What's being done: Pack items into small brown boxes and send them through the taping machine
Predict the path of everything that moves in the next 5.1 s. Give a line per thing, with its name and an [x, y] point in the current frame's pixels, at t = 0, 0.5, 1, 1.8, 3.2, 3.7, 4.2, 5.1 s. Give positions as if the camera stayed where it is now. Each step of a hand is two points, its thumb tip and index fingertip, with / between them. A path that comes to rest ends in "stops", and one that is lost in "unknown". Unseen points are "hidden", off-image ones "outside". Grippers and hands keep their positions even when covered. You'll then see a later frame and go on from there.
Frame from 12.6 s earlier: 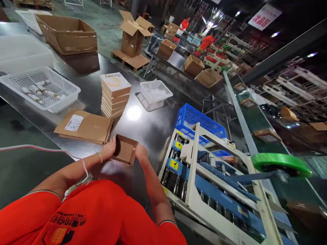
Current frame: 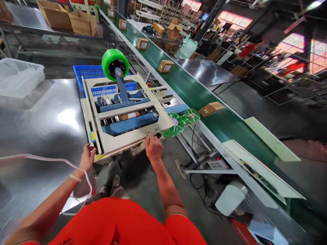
small brown cardboard box: hidden hidden hidden hidden [184, 99] [195, 101] [188, 131] [78, 210]
black crank handle of the taping machine: [157, 137] [158, 140] [158, 141] [160, 141] hidden hidden [166, 131] [166, 131]
left hand: [96, 147]/[92, 146] [93, 154]/[88, 153] [92, 156]/[85, 155] [129, 163]/[124, 164] [179, 154]/[183, 146] unknown
right hand: [147, 137]/[147, 141] [159, 144]/[157, 148] unknown

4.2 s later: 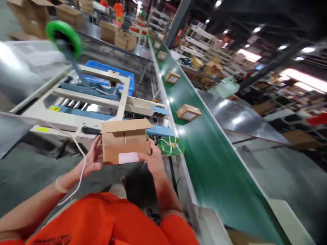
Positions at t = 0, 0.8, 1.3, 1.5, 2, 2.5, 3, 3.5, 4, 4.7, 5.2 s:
small brown cardboard box: [126, 142] outside outside outside [1, 122] [9, 125] [7, 127] [2, 125] [0, 122] outside [4, 113]
left hand: [103, 163]/[103, 138] outside outside outside outside outside/[7, 115] outside/[5, 115] [3, 114]/[9, 107] outside/[4, 115] outside outside/[12, 113]

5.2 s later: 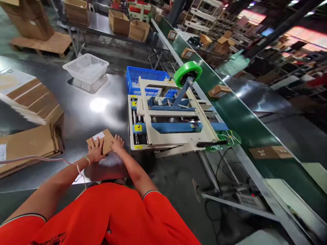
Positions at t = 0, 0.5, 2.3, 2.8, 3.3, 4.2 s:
small brown cardboard box: [102, 142] [113, 128] [127, 118] [129, 117] stops
black crank handle of the taping machine: [211, 144] [209, 146] [202, 156] [212, 161] [213, 156] [200, 153]
left hand: [105, 156]/[103, 140] [114, 137]/[112, 125] [128, 120]/[126, 115] [130, 120]/[129, 115] stops
right hand: [111, 143]/[114, 138] [209, 145]/[209, 142] [208, 160]/[207, 166] [224, 161]/[220, 168] [227, 152]/[223, 156] [200, 152]/[200, 157]

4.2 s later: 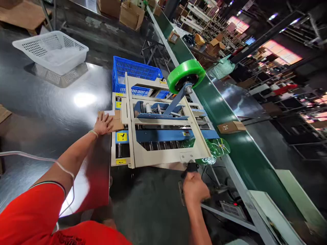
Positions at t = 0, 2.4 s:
black crank handle of the taping machine: [190, 169] [196, 178]
right hand: [191, 172]/[191, 176] [203, 181]/[204, 183]

